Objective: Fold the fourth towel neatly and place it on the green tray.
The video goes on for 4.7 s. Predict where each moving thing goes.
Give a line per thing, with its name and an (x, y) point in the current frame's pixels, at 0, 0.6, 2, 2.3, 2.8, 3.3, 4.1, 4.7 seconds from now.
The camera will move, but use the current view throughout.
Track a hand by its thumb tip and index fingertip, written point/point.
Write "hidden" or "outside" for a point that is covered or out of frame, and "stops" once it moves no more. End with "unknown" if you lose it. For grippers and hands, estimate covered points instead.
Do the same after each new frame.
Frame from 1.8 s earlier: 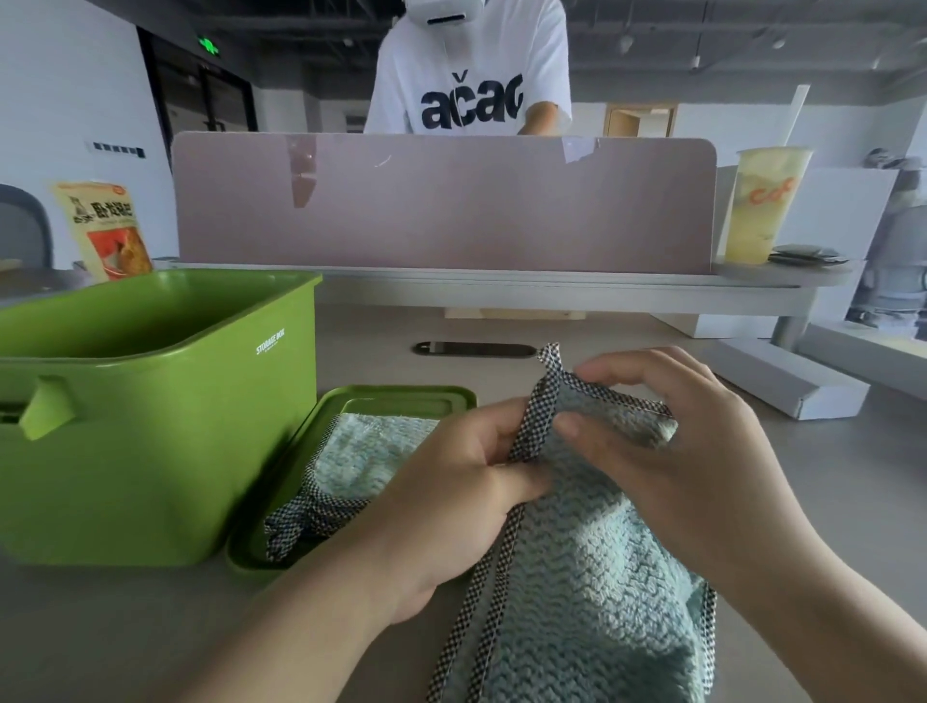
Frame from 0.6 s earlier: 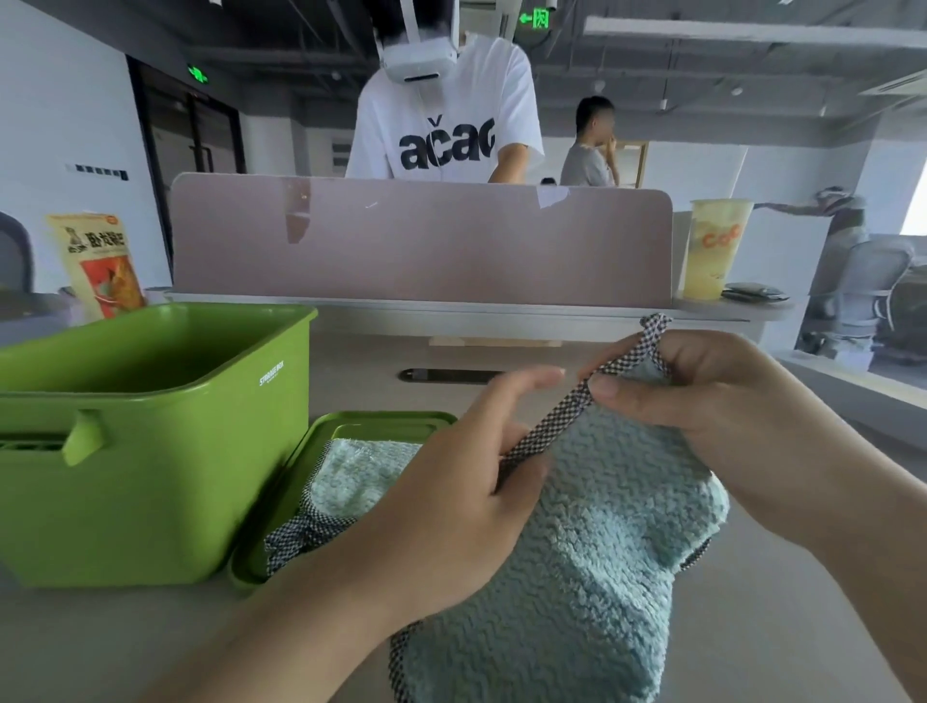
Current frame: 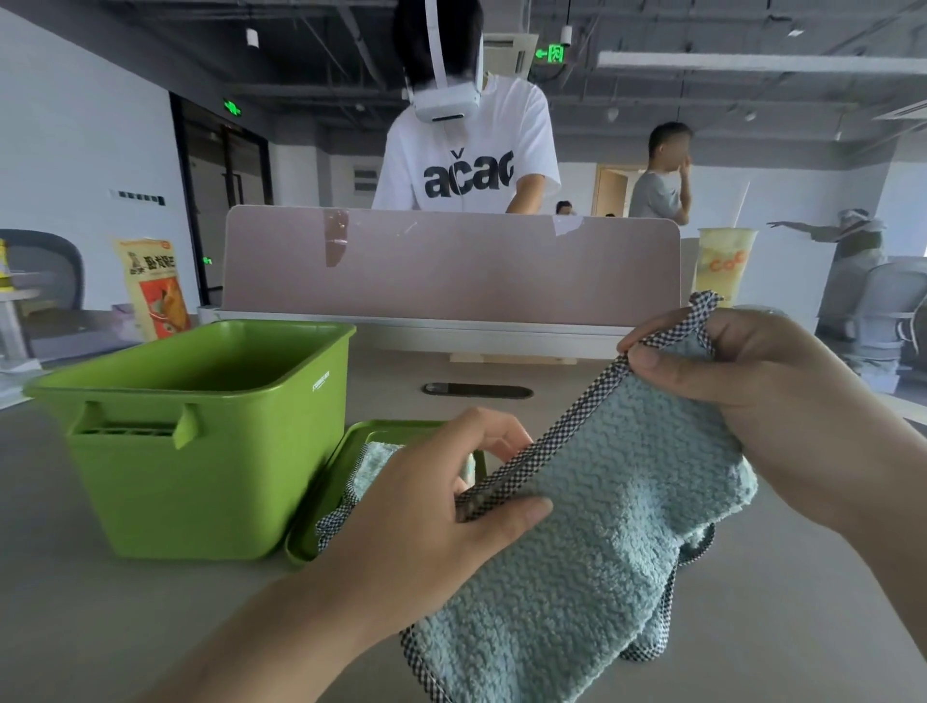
teal towel with checkered trim: (587, 529) (609, 524) (566, 515) (552, 517) (480, 474) (498, 511) (484, 487) (497, 476)
left hand: (555, 502)/(543, 448) (527, 547)/(499, 541) (529, 483)/(548, 494) (530, 494)/(531, 516) (439, 420)/(479, 423) (482, 437)/(466, 458) (453, 412)/(465, 387) (461, 416)/(453, 371)
right hand: (629, 366)/(607, 347) (662, 371)/(642, 363) (580, 378)/(577, 384) (556, 401)/(556, 409) (558, 414)/(530, 473) (555, 408)/(561, 372) (528, 441)/(523, 401) (541, 420)/(544, 378)

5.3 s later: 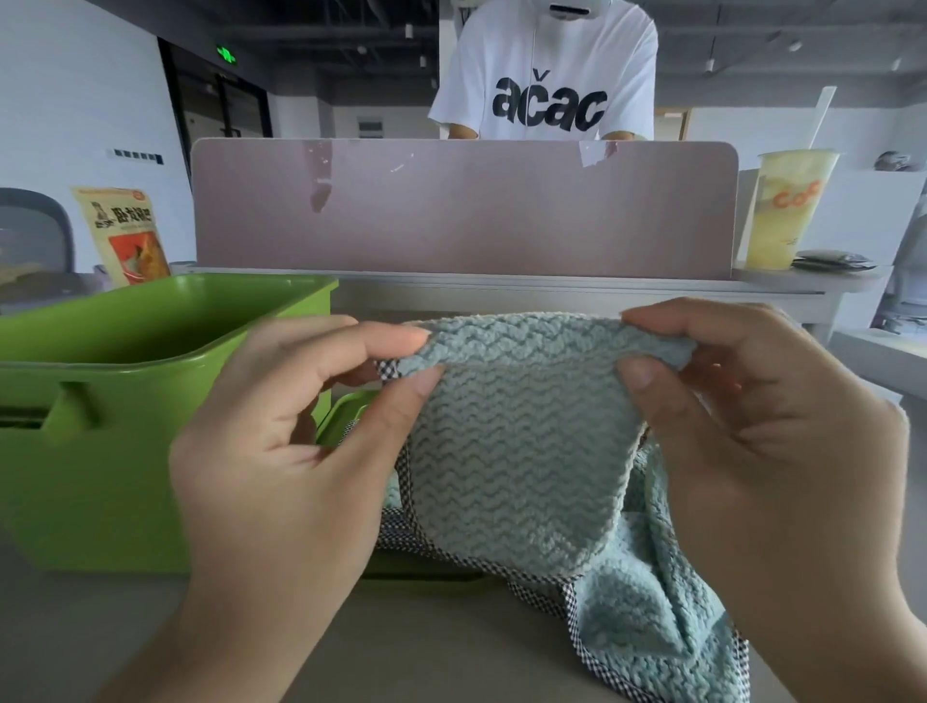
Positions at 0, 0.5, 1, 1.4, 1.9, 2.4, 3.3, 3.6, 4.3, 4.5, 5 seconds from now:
teal towel with checkered trim: (521, 442) (567, 493) (552, 460) (499, 464) (502, 502) (525, 571) (465, 479) (440, 409) (404, 447) (403, 452) (403, 463)
left hand: (430, 358)/(424, 346) (463, 392)/(500, 382) (500, 470)/(521, 455) (463, 435)/(470, 423) (455, 409)/(456, 410) (504, 414)/(480, 457) (407, 382)/(420, 416) (400, 424)/(416, 418) (369, 425)/(347, 388) (361, 436)/(347, 403) (341, 386)/(343, 344)
right hand: (623, 358)/(619, 324) (615, 363)/(597, 383) (604, 372)/(547, 417) (542, 455)/(531, 465) (538, 449)/(520, 454) (516, 448)/(519, 463) (506, 501)/(485, 500) (473, 414)/(468, 419) (468, 452)/(471, 464) (468, 464)/(465, 468) (449, 393)/(459, 361)

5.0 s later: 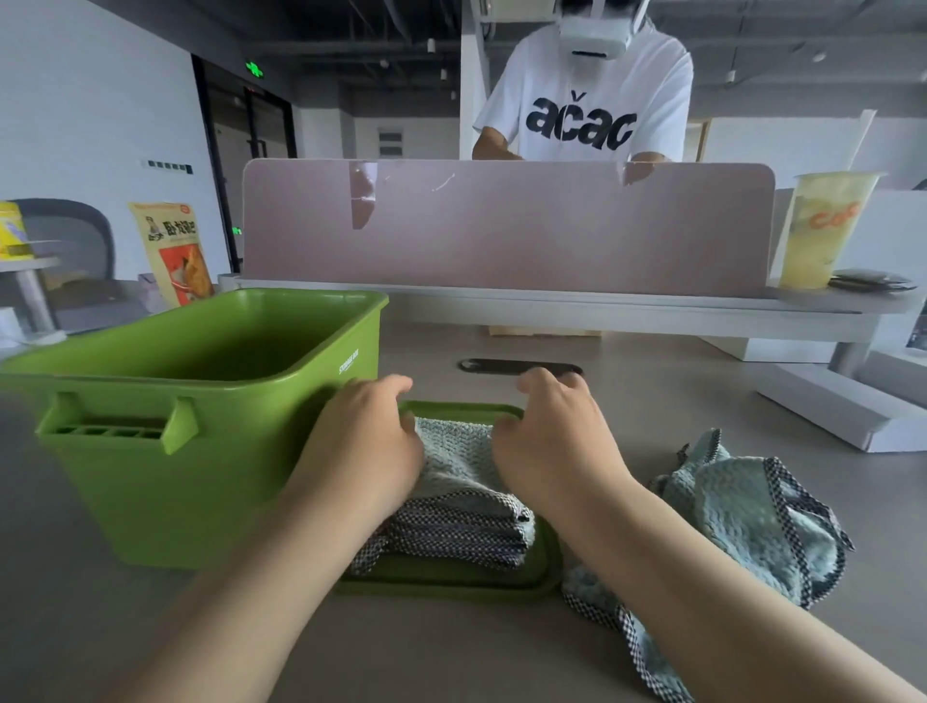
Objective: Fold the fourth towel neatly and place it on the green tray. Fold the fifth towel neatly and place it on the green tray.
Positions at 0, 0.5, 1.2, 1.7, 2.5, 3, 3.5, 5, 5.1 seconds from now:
teal towel with checkered trim: (731, 536) (731, 536) (731, 536) (731, 536) (758, 607) (755, 598) (750, 550) (745, 498) (743, 549)
left hand: (403, 400)/(402, 360) (447, 463)/(464, 424) (439, 452)/(441, 429) (432, 452)/(418, 424) (697, 508)/(695, 510) (666, 443)/(678, 454) (644, 430)/(710, 426) (579, 376)/(641, 379) (588, 364)/(646, 408)
right hand: (506, 409)/(512, 378) (456, 482)/(451, 441) (460, 466)/(476, 430) (488, 474)/(517, 417) (723, 490)/(714, 496) (723, 485)/(724, 495) (741, 491)/(762, 530) (803, 383)/(735, 410) (759, 416)/(719, 473)

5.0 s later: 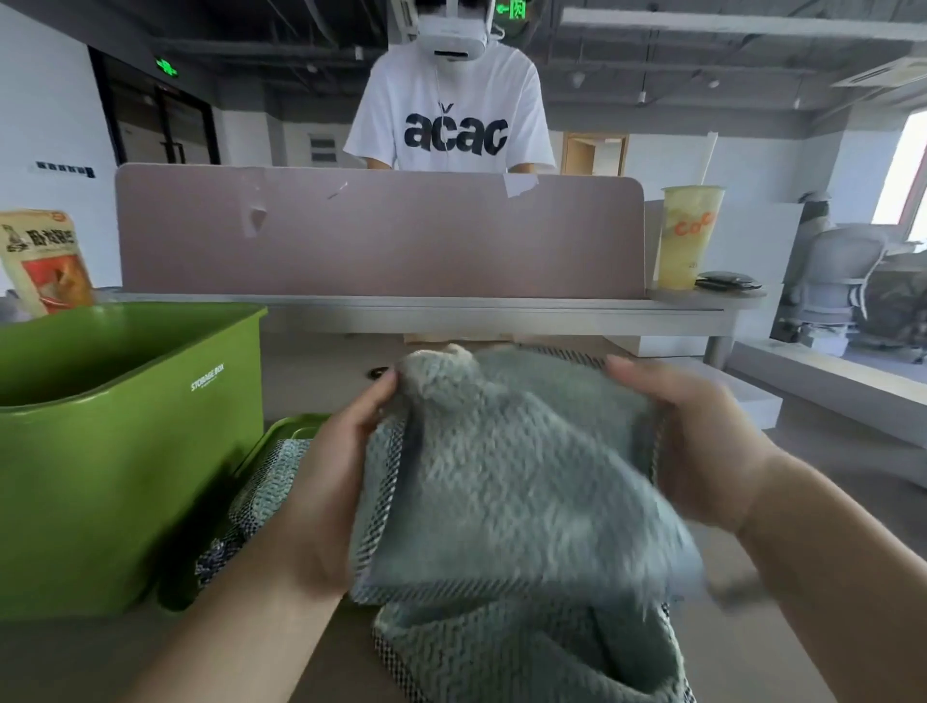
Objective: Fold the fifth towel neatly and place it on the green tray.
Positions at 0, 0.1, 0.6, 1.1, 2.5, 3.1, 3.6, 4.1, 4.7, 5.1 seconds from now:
teal towel with checkered trim: (521, 486) (513, 535) (478, 534) (552, 475) (504, 436) (502, 421) (507, 427) (504, 528) (553, 508) (542, 527)
left hand: (425, 380)/(464, 380) (428, 368)/(463, 408) (399, 379)/(459, 444) (381, 376)/(491, 436) (382, 383)/(374, 337) (348, 346)/(346, 339) (327, 322)/(327, 331) (450, 415)/(445, 360) (501, 451)/(503, 444) (520, 477)/(529, 440)
right hand: (601, 376)/(551, 403) (570, 408)/(537, 463) (543, 537)/(507, 534) (635, 400)/(609, 396) (652, 385)/(642, 354) (664, 362)/(666, 349) (675, 360)/(659, 368) (583, 428)/(586, 400) (548, 409)/(557, 420) (525, 419)/(523, 430)

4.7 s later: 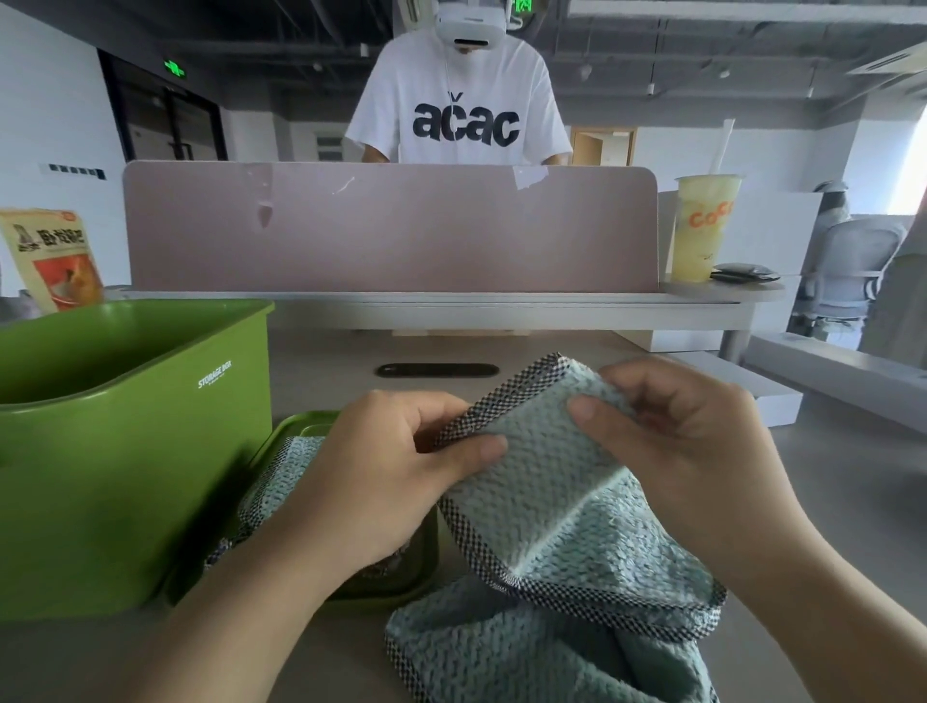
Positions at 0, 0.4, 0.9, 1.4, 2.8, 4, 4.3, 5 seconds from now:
teal towel with checkered trim: (572, 507) (562, 527) (547, 518) (527, 429) (524, 418) (488, 545) (508, 524) (478, 459)
left hand: (517, 448)/(519, 441) (537, 475)/(546, 436) (516, 363)/(541, 377) (550, 83)/(585, 86) (507, 73)/(524, 103) (402, 398)/(399, 370) (439, 399)/(424, 377) (405, 376)/(390, 333)
right hand: (565, 404)/(575, 415) (543, 414)/(540, 426) (525, 374)/(564, 444) (544, 139)/(591, 284) (506, 451)/(523, 444) (527, 422)/(505, 421) (558, 388)/(543, 380) (558, 387)/(558, 346)

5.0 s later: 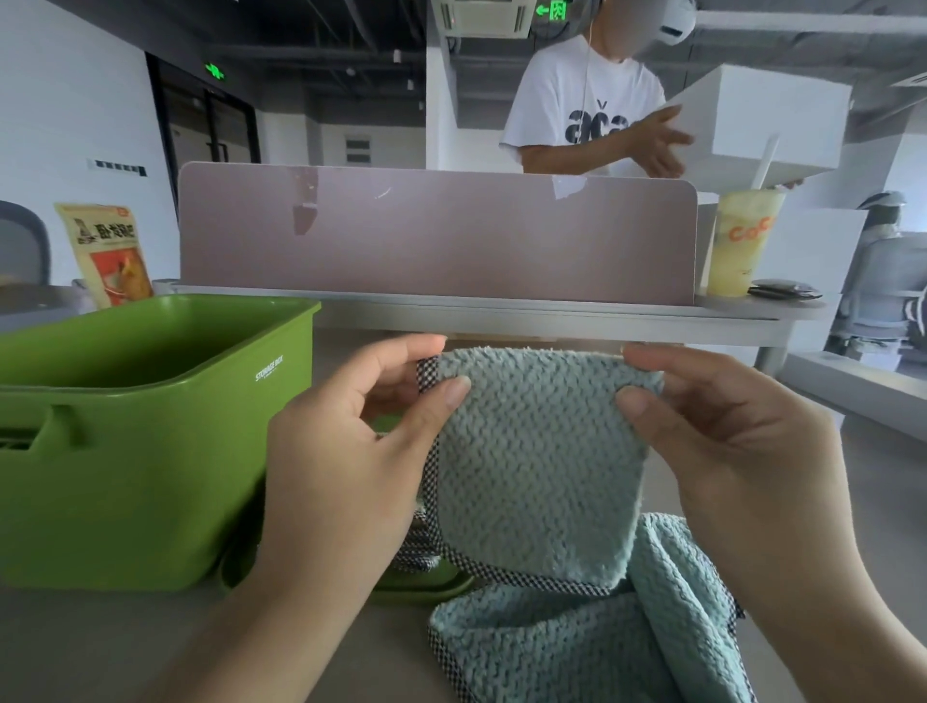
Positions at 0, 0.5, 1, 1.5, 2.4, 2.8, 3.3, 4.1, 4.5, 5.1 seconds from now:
teal towel with checkered trim: (539, 464) (512, 464) (496, 464) (516, 491) (523, 475) (372, 390) (336, 462) (288, 494) stops
left hand: (473, 381)/(459, 339) (455, 375)/(472, 324) (455, 371)/(460, 326) (445, 359)/(448, 349) (492, 493)/(499, 467) (375, 385)/(380, 378) (326, 429)/(314, 399) (328, 396)/(359, 371) (361, 449)/(382, 445) (355, 467)/(363, 430)
right hand: (614, 398)/(620, 359) (626, 398)/(629, 340) (623, 389)/(633, 355) (646, 380)/(629, 392) (560, 458)/(517, 460) (459, 393)/(445, 399) (436, 459)/(447, 495) (444, 374)/(420, 396) (395, 461)/(393, 439) (408, 473)/(422, 443)

